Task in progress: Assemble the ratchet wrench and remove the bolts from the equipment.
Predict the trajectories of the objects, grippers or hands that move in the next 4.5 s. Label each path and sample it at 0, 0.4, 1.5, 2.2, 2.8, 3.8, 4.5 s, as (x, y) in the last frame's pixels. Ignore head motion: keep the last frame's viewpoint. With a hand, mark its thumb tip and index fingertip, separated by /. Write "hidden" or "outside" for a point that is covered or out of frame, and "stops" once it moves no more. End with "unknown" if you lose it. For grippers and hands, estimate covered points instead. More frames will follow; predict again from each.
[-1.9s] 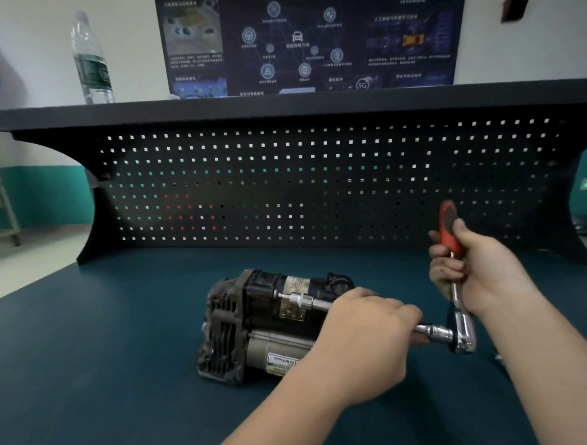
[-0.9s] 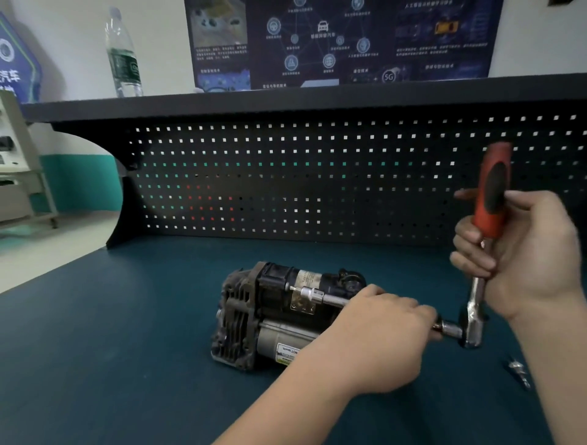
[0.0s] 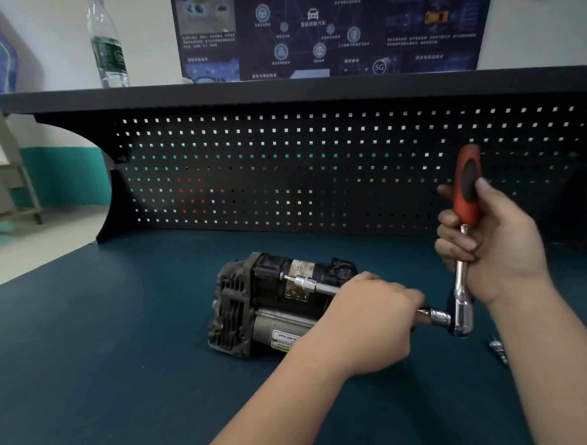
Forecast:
ratchet wrench with red handle and extension bar: (461, 286) (457, 286) (461, 298) (467, 277) (470, 283) (464, 295) (466, 281)
left hand: (424, 306)/(416, 306) (431, 313)/(418, 306) (430, 302)/(422, 289) (425, 305)/(420, 303) (430, 308)/(421, 305) (436, 308)/(429, 300) (428, 306)/(425, 299)
right hand: (473, 176)/(439, 190) (464, 190)/(440, 194) (448, 227)/(440, 239) (475, 171)/(447, 168) (489, 163)/(450, 165) (459, 218)/(445, 219) (498, 167)/(452, 171)

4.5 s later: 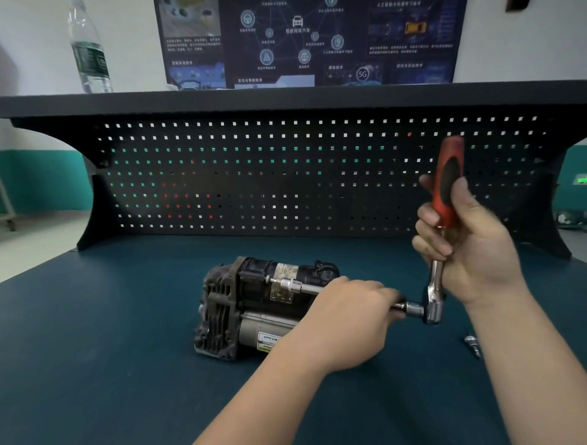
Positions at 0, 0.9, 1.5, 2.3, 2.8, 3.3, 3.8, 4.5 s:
ratchet wrench with red handle and extension bar: (436, 280) (432, 293) (431, 307) (432, 276) (424, 311) (434, 293) (434, 286) (431, 293)
left hand: (403, 303)/(401, 297) (399, 300)/(399, 302) (399, 303)/(404, 302) (402, 296)/(398, 289) (391, 308)/(391, 308) (400, 298)/(394, 301) (403, 297)/(405, 295) (401, 303)/(402, 300)
right hand: (460, 176)/(421, 179) (419, 222)/(415, 240) (415, 241)/(413, 256) (447, 178)/(421, 193) (412, 249)/(403, 259) (426, 222)/(407, 238) (420, 221)/(406, 233) (430, 215)/(412, 232)

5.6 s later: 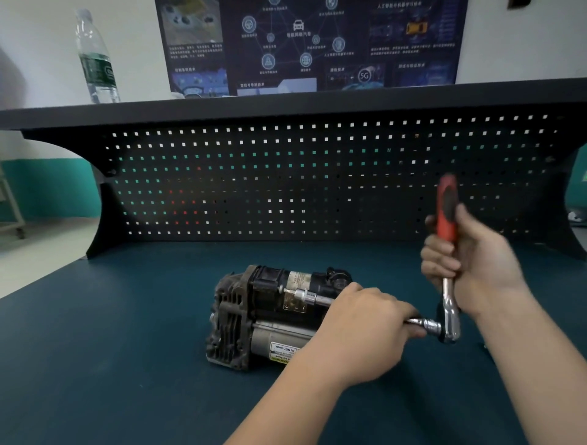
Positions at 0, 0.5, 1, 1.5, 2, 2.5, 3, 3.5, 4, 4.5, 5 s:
ratchet wrench with red handle and extension bar: (448, 300) (452, 307) (453, 305) (453, 298) (458, 287) (456, 288) (454, 297) (453, 306) (451, 316) (453, 308) (454, 297)
left hand: (426, 315)/(419, 309) (421, 310)/(419, 309) (415, 311)/(419, 310) (414, 312)/(417, 312) (419, 306)/(422, 301) (418, 304)/(418, 297) (421, 313)/(414, 306) (418, 309)/(415, 304) (413, 311)/(414, 306) (412, 305)/(413, 301) (409, 309)/(411, 309)
right hand: (457, 206)/(433, 223) (443, 230)/(432, 245) (448, 230)/(433, 244) (461, 208)/(433, 224) (474, 172)/(431, 196) (486, 169)/(439, 202) (463, 191)/(439, 221) (436, 237)/(423, 249) (425, 259)/(416, 264) (428, 259)/(431, 264) (434, 225)/(418, 233)

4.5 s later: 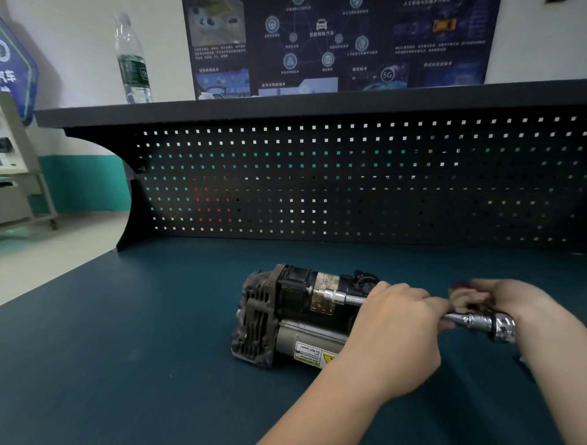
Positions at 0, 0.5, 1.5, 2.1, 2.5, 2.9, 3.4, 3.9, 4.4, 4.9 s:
ratchet wrench with red handle and extension bar: (492, 318) (494, 307) (507, 301) (502, 301) (505, 299) (493, 307) (494, 318) (493, 318) (493, 313) (497, 306)
left hand: (449, 313)/(449, 308) (446, 316)/(448, 317) (457, 319)/(458, 314) (455, 318)/(444, 319) (460, 316)/(449, 308) (459, 318)/(449, 315) (459, 315)/(452, 309) (456, 318)/(453, 313) (456, 323)/(455, 320) (449, 323)/(449, 319)
right hand: (461, 266)/(466, 271) (471, 231)/(454, 238) (536, 171)/(481, 191) (516, 183)/(474, 201) (515, 185)/(478, 194) (485, 223)/(470, 233) (464, 255)/(458, 260) (459, 256)/(444, 262) (474, 240)/(458, 244) (493, 197)/(458, 209)

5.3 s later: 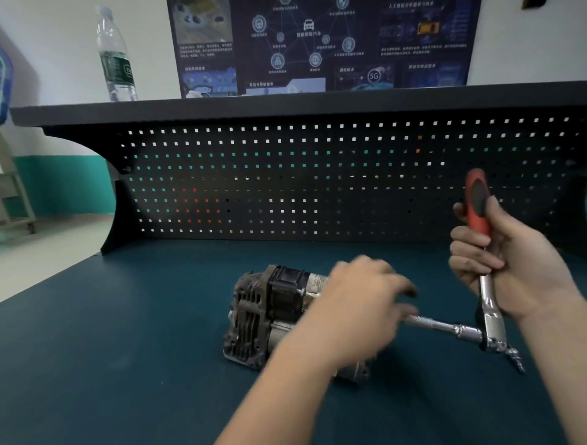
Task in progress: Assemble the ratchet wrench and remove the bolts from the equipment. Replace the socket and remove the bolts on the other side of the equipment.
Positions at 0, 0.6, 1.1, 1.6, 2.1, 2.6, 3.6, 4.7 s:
ratchet wrench with red handle and extension bar: (488, 303) (485, 306) (511, 302) (528, 304) (536, 305) outside (475, 370) (475, 370)
long thin metal bolt: hidden hidden (327, 290) (333, 292) (338, 294) (335, 291) hidden hidden
left hand: (416, 301)/(415, 286) (310, 296)/(312, 285) (335, 286)/(334, 276) (351, 298)/(348, 287) (359, 297)/(360, 292) (357, 298)/(360, 296) (355, 269)/(350, 279) (313, 274)/(342, 265)
right hand: (485, 194)/(458, 208) (483, 199)/(459, 214) (494, 207)/(460, 214) (506, 207)/(482, 241) (527, 211)/(505, 218) outside (404, 341)/(422, 338) (410, 295)/(408, 293)

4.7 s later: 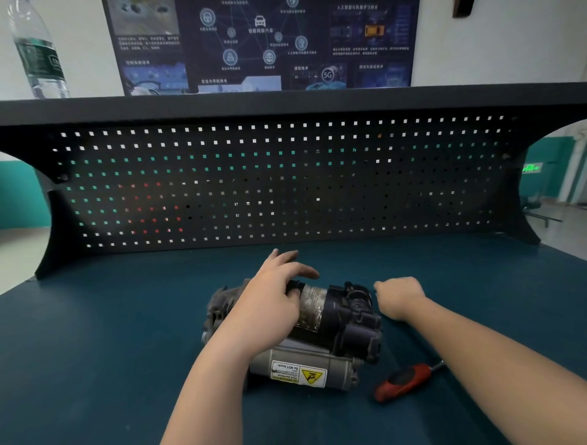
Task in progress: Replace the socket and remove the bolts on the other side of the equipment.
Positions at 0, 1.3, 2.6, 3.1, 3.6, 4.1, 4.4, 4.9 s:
black and grey air compressor unit: (293, 337) (297, 343) (287, 334) (287, 334) (285, 332) stops
left hand: (294, 283)/(323, 271) (303, 340)/(302, 268) (252, 322)/(260, 292) (254, 314)/(261, 295) (263, 356)/(256, 260) (274, 323)/(255, 270) (266, 305)/(256, 271) (278, 322)/(261, 268)
right hand: (384, 291)/(381, 288) (345, 325)/(358, 302) (345, 279)/(342, 279) (342, 276)/(345, 280) (336, 255)/(334, 279) (342, 256)/(337, 284) (338, 270)/(330, 286) (323, 291)/(313, 302)

